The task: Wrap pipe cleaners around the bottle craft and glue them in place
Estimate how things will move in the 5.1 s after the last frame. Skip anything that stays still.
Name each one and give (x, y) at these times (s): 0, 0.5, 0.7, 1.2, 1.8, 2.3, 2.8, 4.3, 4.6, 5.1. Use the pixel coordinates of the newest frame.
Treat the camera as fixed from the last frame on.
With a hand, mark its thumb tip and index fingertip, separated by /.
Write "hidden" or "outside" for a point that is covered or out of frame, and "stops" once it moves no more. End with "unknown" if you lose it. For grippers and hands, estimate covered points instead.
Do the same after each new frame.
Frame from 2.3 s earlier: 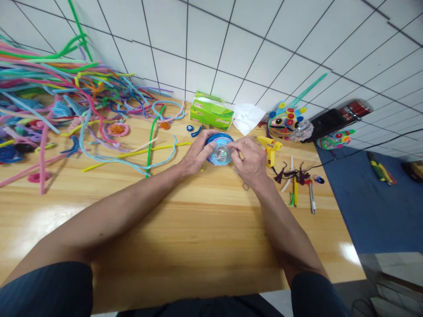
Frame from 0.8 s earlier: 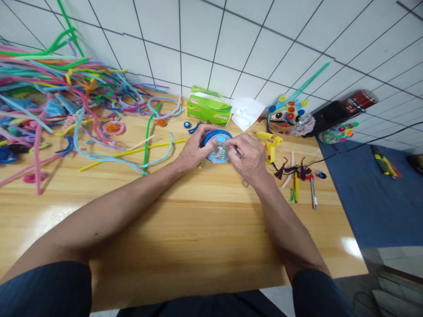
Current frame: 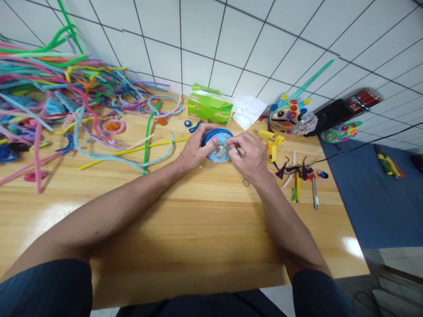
right hand: (232, 145)/(223, 145) (233, 144)/(224, 145) (233, 144)/(223, 145) (234, 144)/(224, 145) (234, 145)/(224, 145) (233, 144)/(224, 145) (232, 144)/(223, 144) (231, 144)/(218, 144) (228, 144)/(222, 143) (216, 161)/(222, 127)

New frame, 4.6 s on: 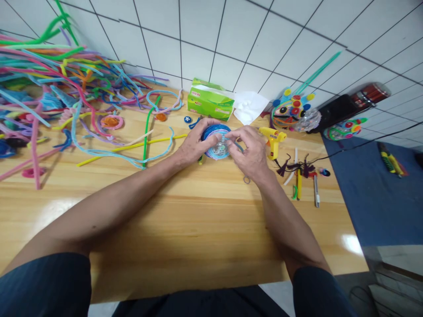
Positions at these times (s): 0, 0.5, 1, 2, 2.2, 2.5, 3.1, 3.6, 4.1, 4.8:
right hand: (229, 141)/(223, 139) (217, 158)/(223, 123) (220, 155)/(225, 119) (226, 141)/(222, 140) (227, 140)/(220, 138) (227, 141)/(219, 140) (229, 140)/(225, 139) (229, 140)/(225, 142) (228, 140)/(223, 141) (219, 160)/(219, 146)

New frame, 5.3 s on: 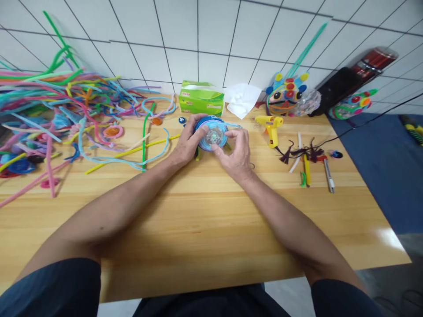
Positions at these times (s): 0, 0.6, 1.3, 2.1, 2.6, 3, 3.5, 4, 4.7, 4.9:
yellow hot glue gun: (271, 124) (271, 124) (271, 124) (271, 124) (272, 123) (313, 92) (246, 146) (244, 140) stops
right hand: (211, 145)/(223, 135) (204, 149)/(221, 125) (204, 148)/(221, 125) (235, 132)/(242, 144) (262, 132)/(267, 133) (284, 113)/(290, 110) (243, 151)/(240, 143) (247, 142)/(240, 137) (244, 140)/(238, 138) (243, 141)/(237, 138)

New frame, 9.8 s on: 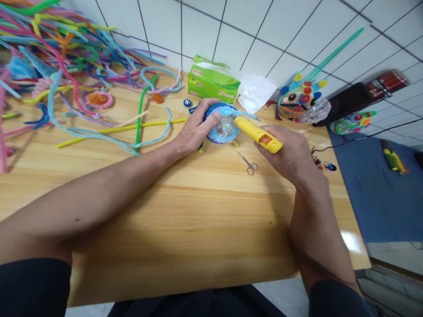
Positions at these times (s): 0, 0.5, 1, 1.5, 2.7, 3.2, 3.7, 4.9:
yellow hot glue gun: (258, 135) (257, 136) (257, 134) (258, 135) (259, 135) (259, 136) (259, 134) (273, 126)
right hand: (254, 141)/(251, 142) (254, 142)/(250, 142) (254, 141)/(252, 142) (255, 141)/(253, 143) (254, 141)/(252, 142) (255, 142)/(252, 143) (255, 142)/(253, 143) (268, 130)/(273, 126)

